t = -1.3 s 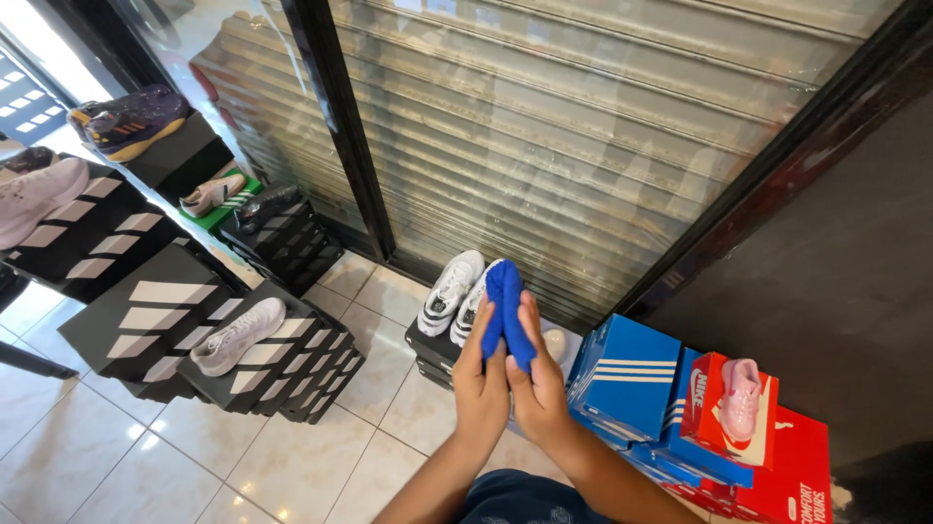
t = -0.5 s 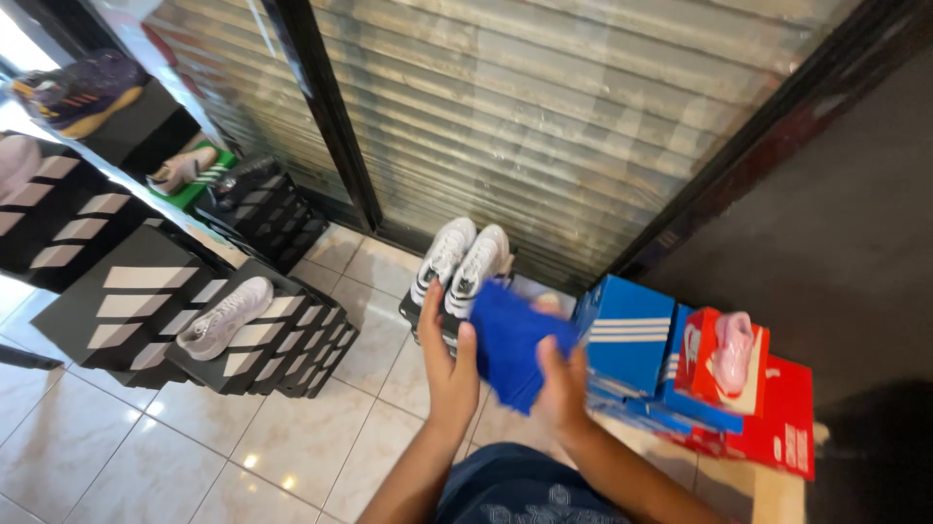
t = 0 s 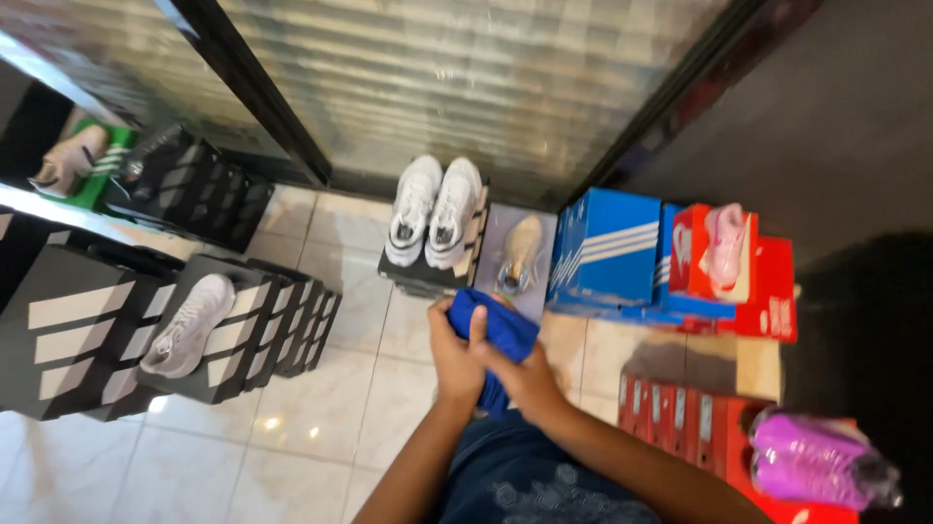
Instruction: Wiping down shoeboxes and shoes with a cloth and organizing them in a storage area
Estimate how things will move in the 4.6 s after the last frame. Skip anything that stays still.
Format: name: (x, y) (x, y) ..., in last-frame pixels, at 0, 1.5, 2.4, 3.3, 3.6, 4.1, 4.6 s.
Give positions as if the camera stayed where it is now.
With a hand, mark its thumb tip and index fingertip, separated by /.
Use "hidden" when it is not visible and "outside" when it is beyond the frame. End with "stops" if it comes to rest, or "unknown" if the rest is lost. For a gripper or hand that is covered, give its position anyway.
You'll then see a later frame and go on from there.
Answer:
blue cloth: (496, 332) (556, 306) (574, 216) (529, 232) (501, 283) (460, 278) (499, 346)
white sneaker with orange sole and green swoosh: (519, 253) (550, 267) (541, 324) (541, 341) (523, 346) (465, 328) (407, 269)
left hand: (485, 311)/(460, 302) (543, 276)/(528, 277) (514, 346)/(514, 320) (533, 385)/(510, 326) (523, 386)/(465, 319) (457, 369)/(443, 327) (455, 346)/(434, 296)
right hand: (474, 347)/(489, 306) (557, 281)/(553, 287) (559, 259)/(559, 185) (533, 315)/(500, 227) (511, 360)/(471, 284) (483, 355)/(422, 264) (534, 437)/(441, 438)

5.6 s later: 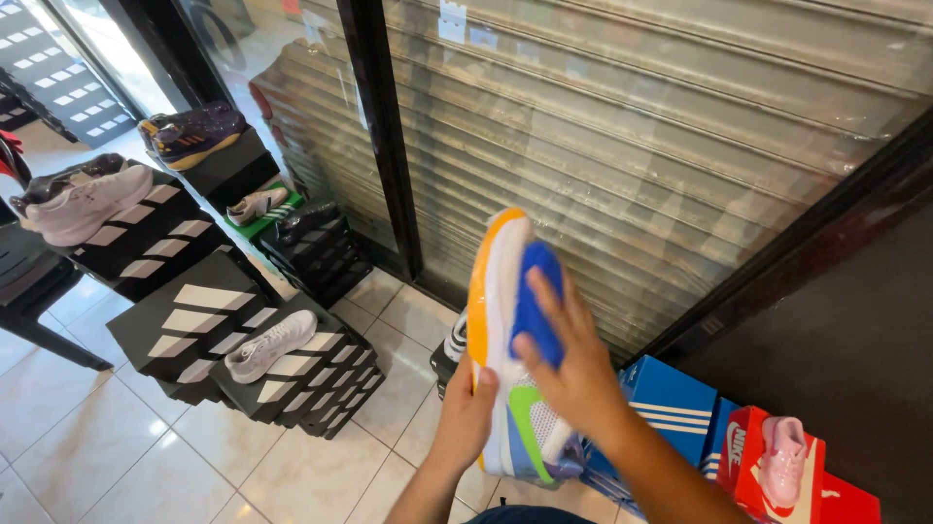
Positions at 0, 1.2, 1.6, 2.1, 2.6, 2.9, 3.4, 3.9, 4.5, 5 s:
blue cloth: (538, 306) (521, 429) (517, 428) (618, 405) (589, 295) (540, 373) (582, 506) outside outside outside
white sneaker with orange sole and green swoosh: (513, 352) (469, 354) (439, 349) (566, 386) (510, 414) (490, 416) (560, 423) (638, 447) (658, 431) (688, 448)
left hand: (489, 371)/(499, 346) (437, 367)/(422, 335) (414, 378)/(384, 342) (489, 392)/(483, 347) (456, 437)/(484, 387) (448, 407)/(493, 374) (556, 422)/(559, 392) (671, 464)/(650, 430) (677, 452)/(666, 419) outside
right hand: (518, 342)/(533, 275) (519, 496)/(501, 482) (495, 486)/(487, 449) (608, 405)/(585, 396) (583, 323)/(588, 277) (515, 426)/(512, 390) (577, 498)/(572, 476) (680, 522)/outside (679, 505)/(692, 514) (644, 516)/(651, 507)

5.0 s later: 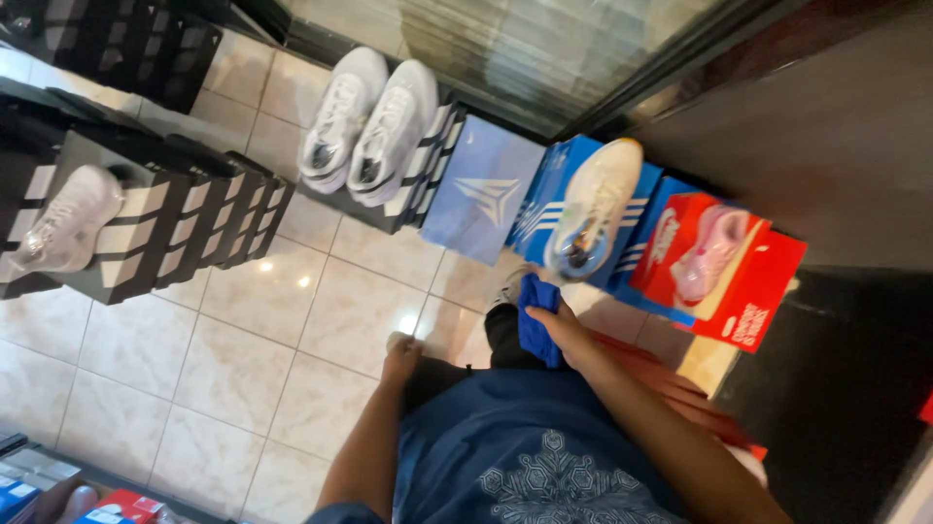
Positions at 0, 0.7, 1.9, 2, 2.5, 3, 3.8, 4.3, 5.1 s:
blue cloth: (539, 319) (486, 307) (500, 301) (501, 289) (477, 350) (407, 353) (301, 297) (317, 274) (334, 366)
lavender Nike shoebox with white logo: (483, 191) (483, 191) (469, 228) (470, 228) (433, 266) (318, 320) (296, 350) (305, 353) (309, 337)
left hand: (422, 341)/(414, 335) (389, 317)/(385, 315) (443, 259)/(423, 259) (443, 251)/(424, 247) (406, 302)/(397, 294) (319, 358)/(312, 351) (281, 371)/(289, 376) (281, 373)/(289, 377) (275, 371)/(284, 367)
right hand: (522, 309)/(537, 290) (484, 302)/(500, 298) (493, 298)/(508, 288) (495, 281)/(508, 271) (467, 339)/(478, 329) (398, 363)/(394, 348) (300, 319)/(291, 308) (305, 292)/(314, 280) (338, 380)/(331, 391)

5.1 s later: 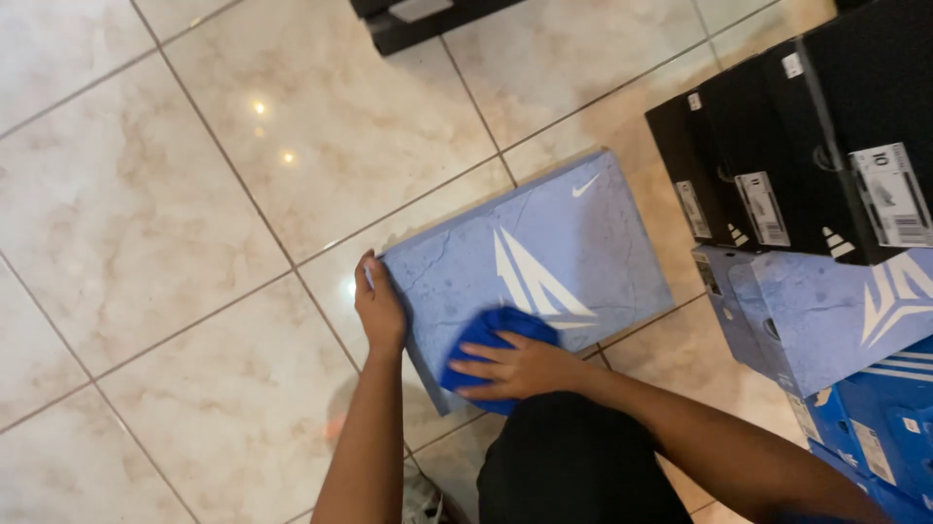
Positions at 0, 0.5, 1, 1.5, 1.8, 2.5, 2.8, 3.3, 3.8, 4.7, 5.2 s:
blue cloth: (499, 354) (514, 328) (633, 198) (565, 329) (635, 255) (600, 322) (458, 287) (389, 340) (366, 343) (891, 328) (779, 397)
lavender Nike shoebox with white logo: (522, 277) (523, 279) (520, 276) (519, 237) (518, 232) (521, 218) (521, 218) (472, 227) (469, 242) (366, 207) (366, 207)
lavender Nike shoebox with white logo: (838, 309) (838, 309) (838, 309) (838, 309) (838, 309) (838, 309) (838, 309) (838, 309) (838, 309) (838, 309) (780, 296)
left hand: (371, 252)/(371, 245) (381, 252)/(379, 249) (384, 252)/(380, 251) (392, 266)/(383, 266) (390, 268)/(378, 272) (470, 296)/(433, 236) (450, 300)/(431, 265) (395, 330)/(361, 300) (376, 341)/(358, 314) (738, 346)/(730, 325) (779, 332)/(731, 298)
right hand: (489, 388)/(459, 396) (520, 390)/(473, 361) (604, 193)/(621, 180) (588, 299)/(568, 292) (649, 225)/(637, 218) (634, 315)/(609, 300) (580, 249)/(500, 224) (539, 179)/(582, 141) (553, 196)/(598, 173) (862, 334)/(932, 330) (772, 406)/(814, 380)

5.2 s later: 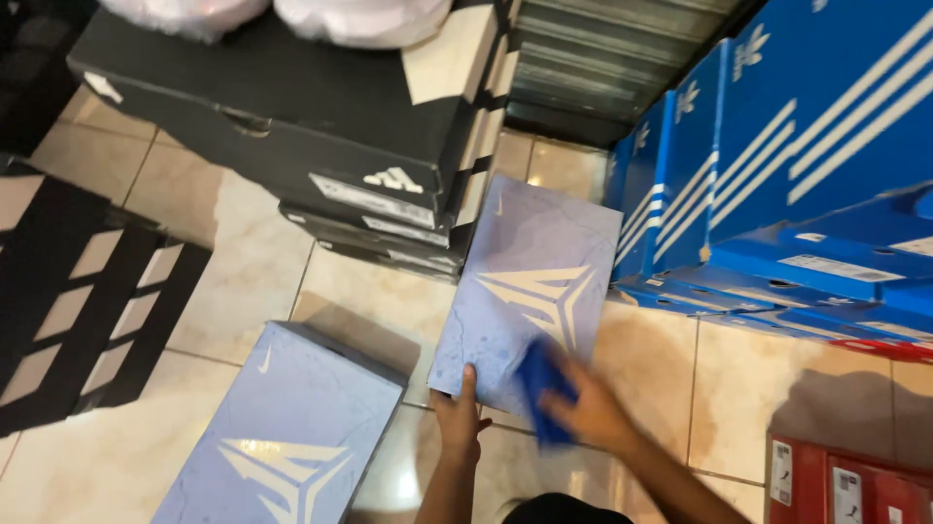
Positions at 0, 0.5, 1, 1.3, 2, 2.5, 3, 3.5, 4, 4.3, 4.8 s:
blue cloth: (544, 390) (528, 255) (519, 385) (435, 459) (365, 472) (383, 441) (404, 438) outside outside outside (358, 512)
lavender Nike shoebox with white logo: (528, 298) (497, 348) (432, 453) (381, 519) outside outside outside outside outside outside outside
left hand: (468, 369)/(451, 368) (429, 424)/(423, 424) (339, 498)/(325, 481) outside outside outside outside outside outside outside outside
right hand: (544, 403)/(551, 351) (526, 255)/(537, 213) (513, 387)/(523, 338) (436, 480)/(422, 423) (325, 493)/(363, 461) (353, 452)/(386, 426) (388, 439)/(395, 416) outside outside outside outside

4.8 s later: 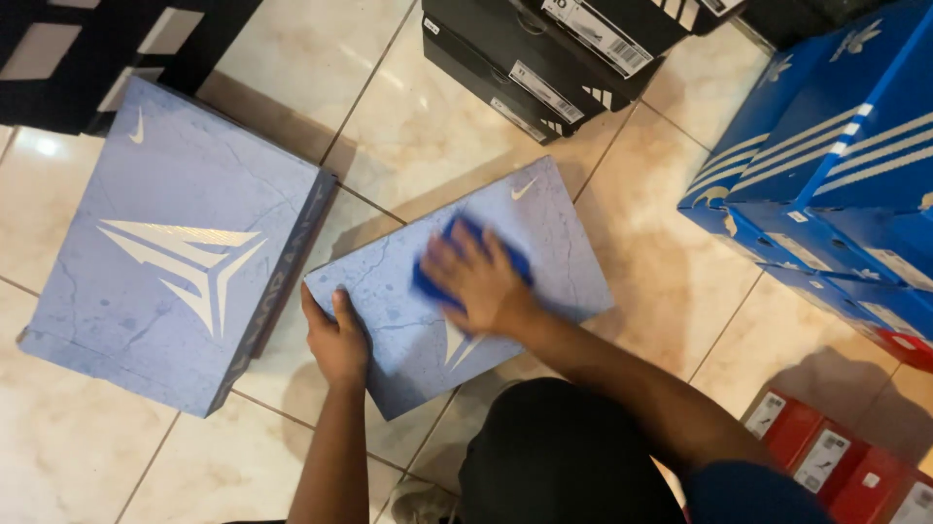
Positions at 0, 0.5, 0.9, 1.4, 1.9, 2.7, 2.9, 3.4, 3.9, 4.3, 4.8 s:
blue cloth: (469, 262) (552, 197) (608, 318) (495, 364) (527, 335) (342, 284) (381, 325) (403, 362) (517, 207) (528, 258) (476, 209)
lavender Nike shoebox with white logo: (458, 285) (448, 284) (458, 282) (484, 253) (502, 243) (504, 261) (506, 250) (507, 259) (472, 266) (468, 281) (478, 283)
left hand: (340, 288)/(306, 279) (334, 289)/(296, 281) (359, 291)/(318, 271) (441, 249)/(402, 220) (457, 236)/(417, 210) (339, 293)/(312, 253) (387, 316)/(369, 294) (404, 337)/(392, 329) (569, 240)/(570, 206) (418, 255)/(410, 212) (386, 246)/(381, 257)
right hand: (438, 310)/(418, 259) (530, 198)/(538, 174) (609, 290)/(603, 296) (496, 343)/(491, 331) (528, 305)/(521, 310) (569, 253)/(588, 214) (555, 239)/(601, 191) (556, 250)/(603, 206) (555, 256)/(589, 213) (587, 284)/(589, 221) (466, 200)/(484, 180)

